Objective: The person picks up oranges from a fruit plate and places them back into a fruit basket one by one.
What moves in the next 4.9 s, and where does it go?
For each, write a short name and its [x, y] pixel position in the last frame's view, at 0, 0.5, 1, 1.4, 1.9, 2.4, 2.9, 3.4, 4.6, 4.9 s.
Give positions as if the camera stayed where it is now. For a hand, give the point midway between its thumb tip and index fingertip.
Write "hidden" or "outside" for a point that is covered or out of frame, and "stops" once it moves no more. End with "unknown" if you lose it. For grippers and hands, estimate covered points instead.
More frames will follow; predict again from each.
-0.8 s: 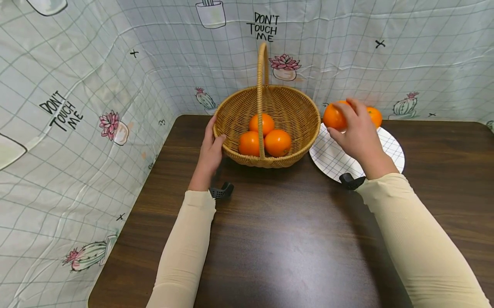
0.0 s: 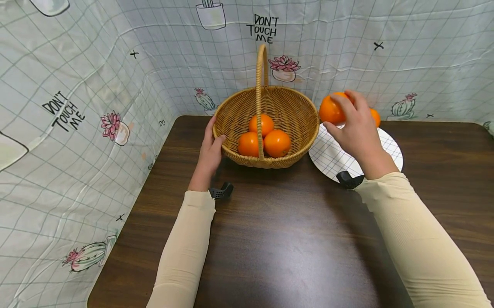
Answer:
orange: [335, 109] [329, 106] [320, 108] [312, 112] [299, 122] [283, 122] stops
right hand: [328, 111] [323, 110] [315, 111] [307, 113] [305, 115] [308, 118] [314, 119] [323, 118] [342, 112] [346, 110]

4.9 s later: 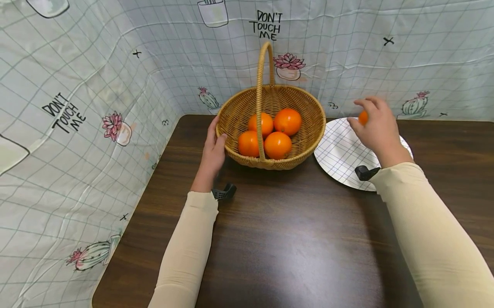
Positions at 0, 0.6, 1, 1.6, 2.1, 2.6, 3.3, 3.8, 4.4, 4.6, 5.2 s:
orange: [373, 119] [373, 119] [373, 119] [370, 120] [368, 121] [366, 119] [362, 118] [355, 114] [350, 107] [347, 105] [335, 105]
right hand: [353, 109] [357, 108] [361, 110] [365, 116] [362, 117] [362, 115] [357, 113] [352, 110] [346, 105] [344, 104] [332, 104]

